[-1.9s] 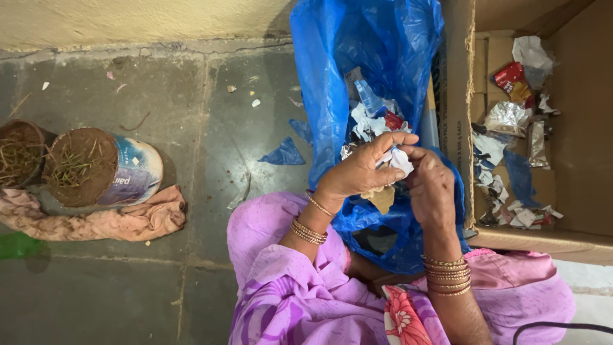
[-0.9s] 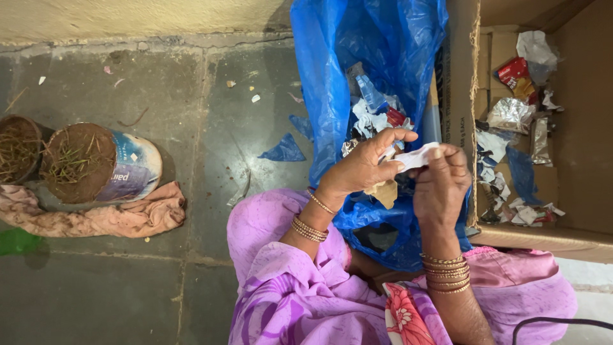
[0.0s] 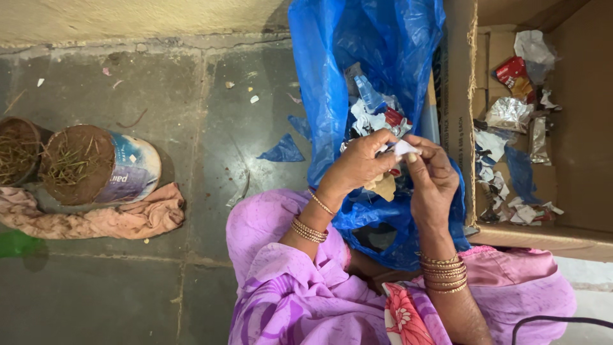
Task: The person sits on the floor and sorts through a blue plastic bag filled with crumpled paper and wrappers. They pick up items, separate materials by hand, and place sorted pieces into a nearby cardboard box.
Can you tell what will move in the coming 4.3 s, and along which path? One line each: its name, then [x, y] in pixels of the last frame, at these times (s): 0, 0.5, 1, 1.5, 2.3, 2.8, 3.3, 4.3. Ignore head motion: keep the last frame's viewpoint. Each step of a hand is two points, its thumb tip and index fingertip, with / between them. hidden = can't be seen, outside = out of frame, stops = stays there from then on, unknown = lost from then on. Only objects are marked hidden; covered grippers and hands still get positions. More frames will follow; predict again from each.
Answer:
crumpled white paper scrap: [403, 149] [420, 157] [396, 144] hidden hidden hidden hidden hidden
brown paper scrap: [383, 187] [384, 189] [382, 175] [384, 173] [396, 153] [378, 160] [391, 155] [416, 145]
left hand: [400, 158]/[399, 151] [401, 159]/[402, 151] [388, 140]/[389, 136] [387, 136]/[384, 130] [359, 117]/[364, 114] [378, 126]/[387, 131] [390, 140]/[404, 137] [383, 144]/[396, 125]
right hand: [411, 155]/[413, 142] [438, 151]/[436, 155] [410, 156]/[412, 143] [392, 169]/[392, 150] [413, 154]/[414, 153] [379, 170]/[387, 145] [385, 166]/[398, 142] [417, 153]/[411, 151]

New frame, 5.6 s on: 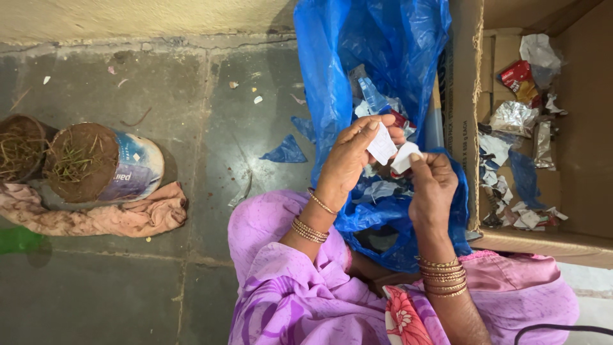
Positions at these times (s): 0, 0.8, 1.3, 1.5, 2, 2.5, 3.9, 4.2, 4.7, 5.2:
folded white paper slip: [381, 144] [390, 158] [398, 150] [395, 148] [394, 153] [392, 155] [405, 159] [404, 160] [394, 162] [388, 164]
left hand: [371, 123]/[390, 120] [390, 136]/[407, 131] [389, 132]/[386, 140] [384, 129]/[383, 137] [385, 132]/[382, 140] [391, 133]/[387, 134] [385, 153]/[384, 156] [383, 154]/[381, 157] [376, 154]/[379, 154] [369, 150]/[374, 151]
right hand: [414, 156]/[416, 157] [400, 159]/[398, 150] [410, 156]/[406, 152] [407, 160]/[406, 149] [410, 162]/[413, 143] [403, 167]/[401, 161] [417, 167]/[425, 170] [415, 168]/[421, 171] [393, 177]/[408, 151] [393, 176]/[401, 167]

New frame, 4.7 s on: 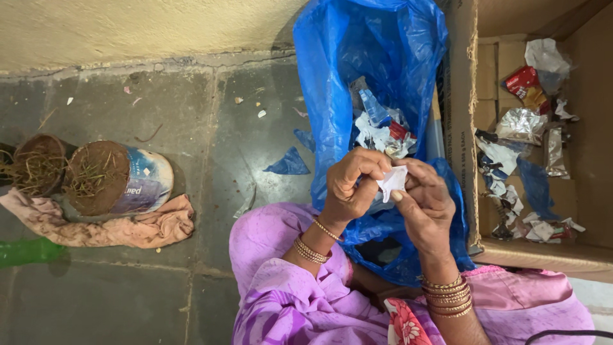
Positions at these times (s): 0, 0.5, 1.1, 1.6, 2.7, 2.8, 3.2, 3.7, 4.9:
folded white paper slip: [393, 181] [388, 182] [407, 175] [395, 174] [391, 173] [390, 172] stops
left hand: [374, 173]/[377, 174] [368, 169]/[372, 170] [390, 165]/[389, 158] [381, 152]/[374, 152] [373, 152]/[370, 147] [372, 152]/[369, 147] [369, 150]/[366, 144] [366, 150]/[365, 144] [369, 143]/[353, 119]
right hand: [393, 195]/[407, 169] [394, 193]/[401, 185] [428, 172]/[428, 168] [420, 176]/[421, 174] [416, 173]/[412, 167] [416, 173]/[411, 167] [416, 172]/[410, 165] [417, 170]/[412, 162] [417, 169]/[423, 155]

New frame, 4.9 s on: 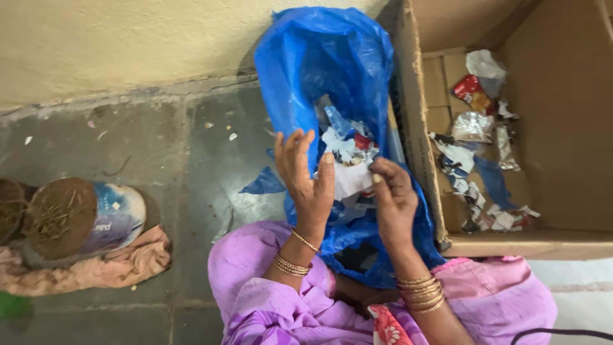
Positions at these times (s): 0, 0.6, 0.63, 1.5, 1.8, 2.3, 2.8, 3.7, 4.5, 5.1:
folded white paper slip: [351, 179] [351, 197] [351, 197] [351, 197] [351, 197] [351, 197] hidden hidden hidden hidden
bunch of paper and foil scraps: [473, 132] [473, 132] [473, 132] [473, 132] [474, 124] [469, 145] [482, 172] [474, 193] [460, 175] [435, 146]
red snack wrapper: [470, 92] [470, 92] [470, 92] [470, 92] [463, 81] [452, 115] hidden hidden hidden [438, 102]
torn blue plastic piece: [492, 181] [492, 181] [492, 181] [492, 181] [492, 181] [492, 181] hidden hidden hidden [417, 140]
left hand: [328, 156]/[311, 135] [341, 159]/[324, 140] [341, 159]/[324, 140] [339, 156]/[322, 137] [337, 155]/[322, 136] [338, 158]/[321, 138] [336, 158]/[318, 140] [341, 161]/[321, 142] [340, 161]/[324, 143] [329, 158]/[322, 140]
right hand: [376, 176]/[381, 162] [554, 104]/[562, 98] [561, 89]/[571, 80] [462, 90]/[482, 51] [460, 90]/[485, 52] [458, 131]/[462, 120] [467, 160]/[471, 153] [436, 218]/[428, 212] [425, 199]/[422, 196] [458, 132]/[469, 111]

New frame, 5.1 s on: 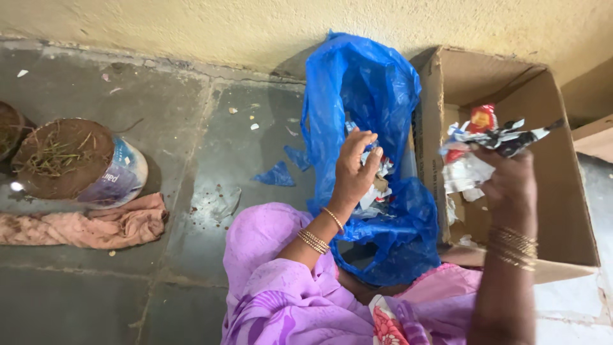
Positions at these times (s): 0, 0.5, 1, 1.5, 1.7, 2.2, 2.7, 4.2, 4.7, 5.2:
bunch of paper and foil scraps: [479, 149] [378, 157] [360, 166] [360, 173] [358, 171] [367, 183] [370, 195] [363, 207] [370, 208] [371, 200]
red snack wrapper: [482, 120] [379, 126] hidden hidden hidden [375, 154] [394, 173] hidden hidden hidden
torn blue plastic piece: [452, 149] [428, 156] [404, 164] [435, 152] [405, 154] [402, 162] [395, 150] [395, 150] [395, 150] hidden
black and white wrapper strip: [522, 139] [379, 165] [353, 160] [328, 156] [330, 155] [356, 158] [375, 170] [386, 173] [470, 156] [393, 130]
left hand: [379, 150]/[373, 136] [359, 148]/[366, 136] [366, 151]/[365, 144] [351, 144]/[347, 134] [351, 144]/[345, 132] [377, 161]/[384, 159] [385, 184]/[392, 182] [389, 196]/[394, 187] [392, 194]/[397, 194] [391, 180]/[396, 179]
right hand: [478, 150]/[488, 136] [375, 162]/[378, 148] [358, 188]/[360, 158] [395, 178]/[398, 161] [395, 175]/[395, 167] [403, 168]/[404, 153] [396, 174]/[395, 165] [381, 185]/[383, 167] [472, 163]/[473, 168] [410, 180]/[404, 167]

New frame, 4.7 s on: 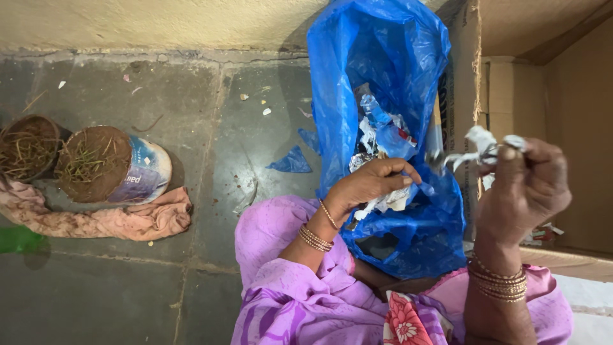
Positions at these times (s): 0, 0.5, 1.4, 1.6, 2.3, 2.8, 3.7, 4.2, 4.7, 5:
bunch of paper and foil scraps: [388, 198] [385, 191] [382, 176] [379, 176] [378, 172] [372, 166] stops
black and white wrapper strip: [479, 149] [382, 117] [382, 117] [382, 117] [382, 117] hidden hidden hidden hidden hidden
long white paper strip: [366, 211] [361, 205] [361, 198] [361, 196] [360, 196] [355, 197] [381, 214] hidden hidden hidden
left hand: [410, 183]/[417, 183] [405, 169]/[412, 167] [389, 148]/[394, 142] [387, 145]/[392, 139] [379, 142]/[383, 135] [368, 134]/[370, 126] [365, 135]/[364, 127] [367, 136]/[365, 128] [375, 138]/[369, 130] [371, 138]/[366, 131]
right hand: [506, 147]/[507, 154] [427, 169]/[421, 152] [391, 188]/[407, 155] [384, 175]/[393, 155] [436, 154]/[434, 146] [359, 215]/[354, 187] [431, 265]/[412, 240] [406, 174]/[405, 146] [385, 164]/[386, 162] [392, 159]/[388, 163]

